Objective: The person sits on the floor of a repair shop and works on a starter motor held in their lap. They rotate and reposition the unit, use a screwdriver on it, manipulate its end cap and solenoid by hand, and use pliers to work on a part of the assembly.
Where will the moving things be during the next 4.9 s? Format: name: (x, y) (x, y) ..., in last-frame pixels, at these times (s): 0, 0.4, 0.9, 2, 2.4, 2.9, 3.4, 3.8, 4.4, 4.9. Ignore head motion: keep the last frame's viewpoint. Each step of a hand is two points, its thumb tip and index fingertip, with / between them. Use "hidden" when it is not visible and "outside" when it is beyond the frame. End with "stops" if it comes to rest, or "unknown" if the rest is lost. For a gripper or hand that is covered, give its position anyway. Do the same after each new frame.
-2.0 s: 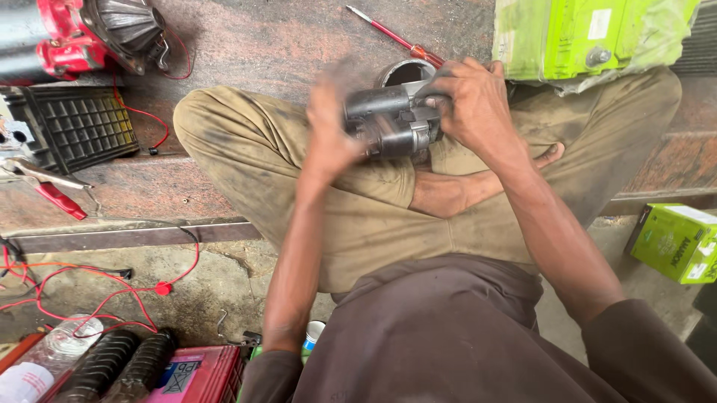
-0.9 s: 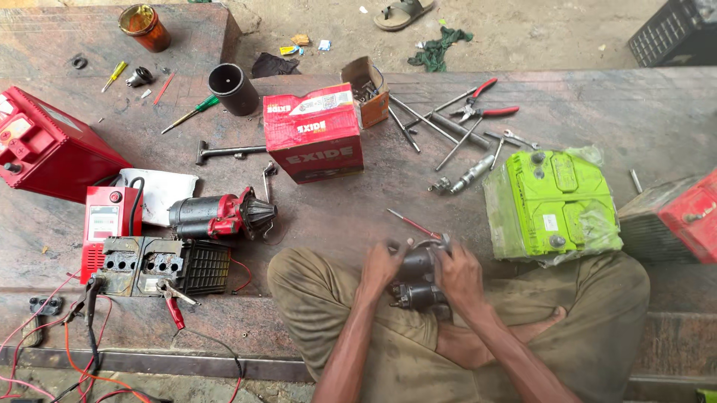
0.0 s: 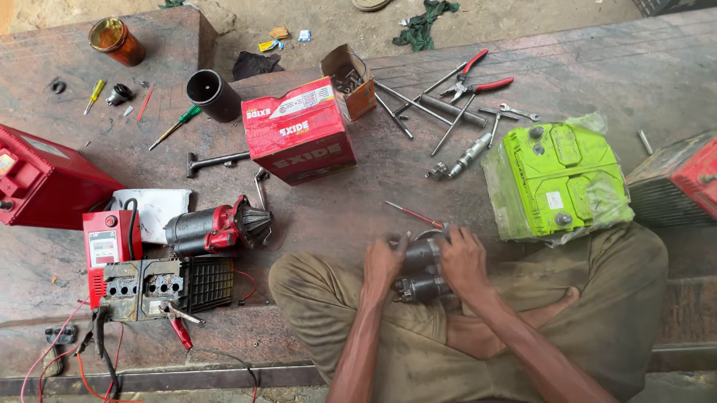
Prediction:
black and silver starter motor: (421, 269) (421, 269) (426, 268) (422, 268) (421, 270) (437, 259) (447, 262) (444, 260) (450, 261) (453, 259)
dark piece of sandpaper: hidden hidden (455, 262) hidden hidden (506, 248) (468, 256) (455, 249) (448, 243) (456, 259)
left hand: (409, 235)/(398, 238) (408, 235)/(396, 238) (406, 239)/(396, 245) (426, 259)/(407, 245) (428, 277)/(410, 246) (429, 281)/(437, 245) (447, 270)/(458, 238) (443, 274)/(455, 238) (442, 271)/(468, 240) (441, 267)/(467, 233)
right hand: (443, 254)/(440, 240) (445, 258)/(441, 244) (454, 273)/(443, 258) (447, 250)/(445, 242) (449, 243)/(439, 231) (501, 242)/(500, 238) (457, 255)/(462, 249) (444, 246)/(447, 234) (449, 253)/(449, 242) (443, 249)/(448, 241)

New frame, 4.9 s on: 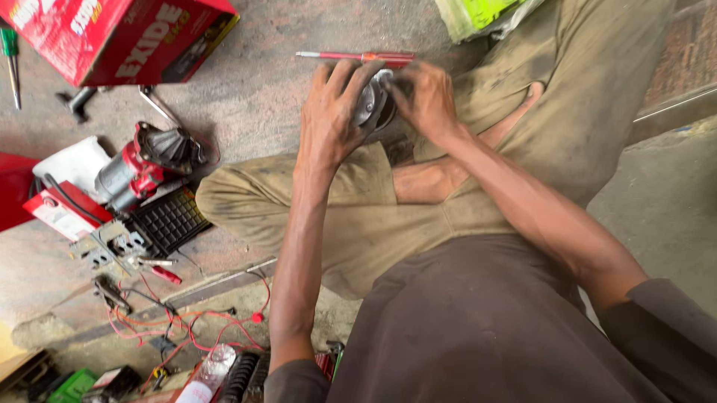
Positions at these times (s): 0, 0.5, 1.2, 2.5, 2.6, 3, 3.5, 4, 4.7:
black and silver starter motor: (373, 101) (366, 99) (349, 106) (360, 92) (355, 95) (356, 101) (371, 104) (366, 95) (362, 88)
dark piece of sandpaper: (401, 85) (386, 71) hidden (401, 81) (412, 69) (387, 84) (393, 77) (402, 72) (383, 66)
left hand: (367, 114)/(376, 59) (373, 107)/(372, 55) (360, 139)/(332, 94) (361, 121)/(340, 70) (366, 123)/(337, 69) (376, 128)/(342, 61) (385, 122)/(365, 71) (384, 112)/(347, 63) (382, 103)/(348, 54)
right hand: (382, 79)/(385, 65) (382, 75)/(386, 61) (386, 75)/(394, 60) (386, 78)/(381, 66) (387, 79)/(384, 56) (369, 77)/(359, 65) (388, 79)/(386, 63) (383, 70)/(381, 55) (373, 71)/(370, 53)

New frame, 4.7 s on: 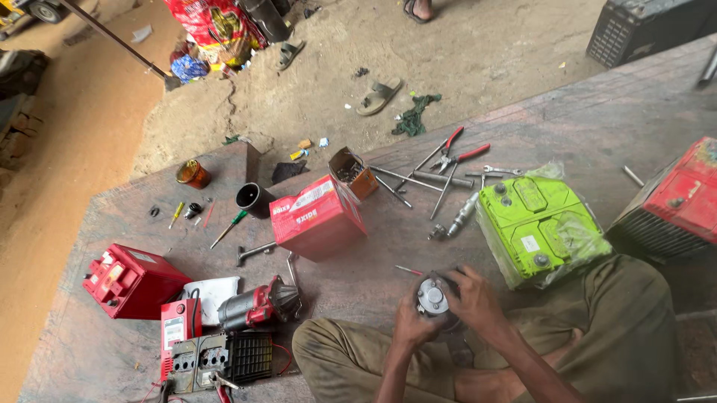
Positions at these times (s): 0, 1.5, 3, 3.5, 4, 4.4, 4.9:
black and silver starter motor: (434, 298) (442, 296) (452, 303) (453, 301) (443, 298) (439, 295) (458, 292)
dark piece of sandpaper: (451, 288) (455, 287) (470, 294) (475, 299) hidden hidden hidden
left hand: (447, 312)/(429, 274) (459, 304)/(447, 276) (458, 327)/(460, 284) (462, 327)/(458, 282) (464, 330)/(460, 292) (458, 316)/(451, 281) (467, 315)/(458, 276)
right hand: (444, 288)/(444, 277) (445, 283)/(447, 270) (448, 287)/(448, 275) (463, 303)/(463, 292) outside outside outside

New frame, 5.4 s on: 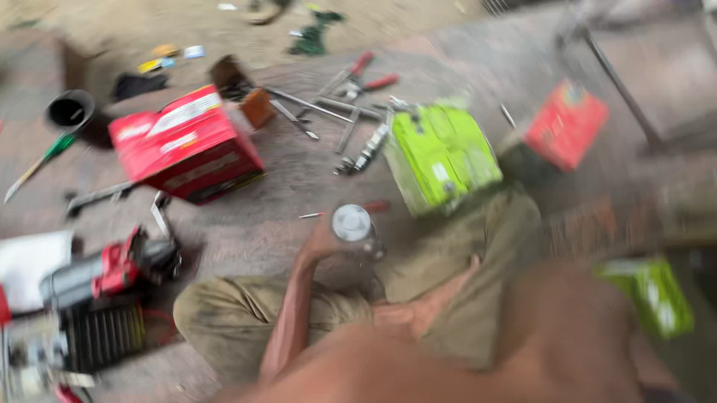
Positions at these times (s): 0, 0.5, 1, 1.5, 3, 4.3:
dark piece of sandpaper: hidden (406, 231) (371, 214) (409, 221) (382, 226) (386, 245)
right hand: (379, 358)/(349, 360) (400, 217)/(400, 202) (356, 213)/(352, 205) (391, 220)/(389, 210) (368, 215)/(369, 206) (377, 241)/(375, 234)

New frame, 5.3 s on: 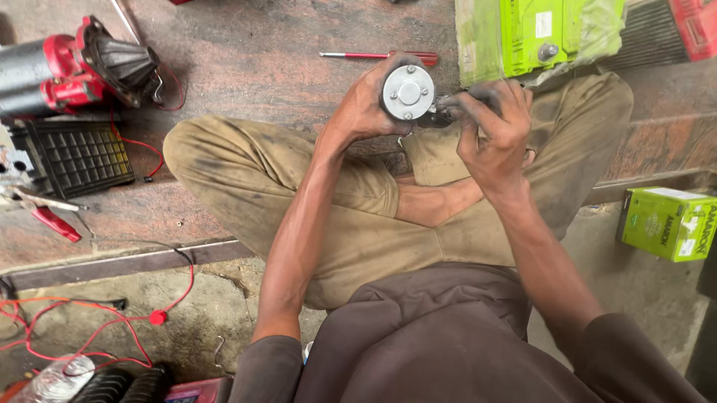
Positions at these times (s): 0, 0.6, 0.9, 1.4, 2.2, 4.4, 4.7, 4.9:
black and silver starter motor: (414, 96) (407, 93) (402, 94) (412, 94) (421, 99) (409, 104) (418, 109) (429, 101)
dark piece of sandpaper: (475, 109) (470, 89) (452, 112) (483, 123) (455, 96) (428, 74) stops
left hand: (413, 128)/(422, 68) (405, 122)/(413, 65) (417, 113)/(405, 63) (430, 127)/(414, 62) (433, 104)/(434, 88) (443, 125)/(448, 106) (443, 115)/(447, 95) (443, 103)/(443, 88)
right hand: (466, 117)/(460, 99) (451, 93)/(453, 80) (425, 113)/(431, 94) (482, 113)/(481, 101) (444, 101)/(449, 76) unknown

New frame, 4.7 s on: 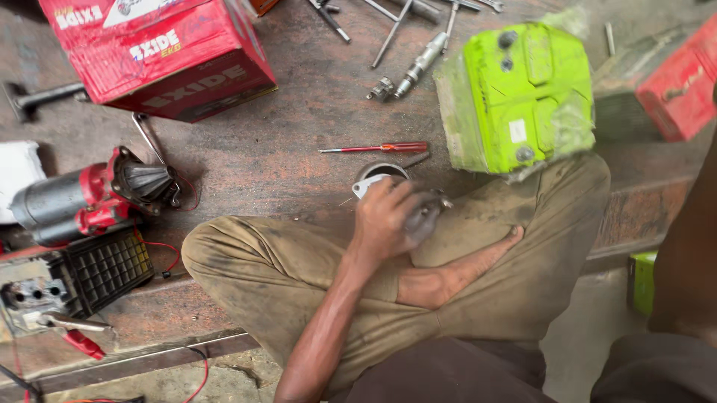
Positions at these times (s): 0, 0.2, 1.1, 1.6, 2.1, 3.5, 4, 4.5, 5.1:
black and silver starter motor: (406, 208) (415, 202) (407, 195) (409, 202) (411, 201) (415, 199) (420, 200) (418, 208) (425, 206)
red-handled pliers: hidden outside (636, 230) (584, 235) (511, 249) (465, 236) (461, 254) (484, 227) (481, 210)
left hand: (429, 211)/(430, 197) (428, 202)/(426, 192) (416, 190)/(415, 179) (414, 204)/(422, 184) (425, 196)/(431, 174) (441, 223)/(437, 169) (425, 215)/(435, 184) (416, 225)/(431, 192) (429, 195)/(434, 182)
right hand: (707, 66)/(706, 36) (688, 220)/(687, 192) (589, 193)/(623, 177) (567, 180)/(564, 183) (581, 197)/(548, 157) (525, 207)/(572, 154) (522, 236)/(550, 166) (567, 190)/(557, 185) (568, 181)/(600, 152)

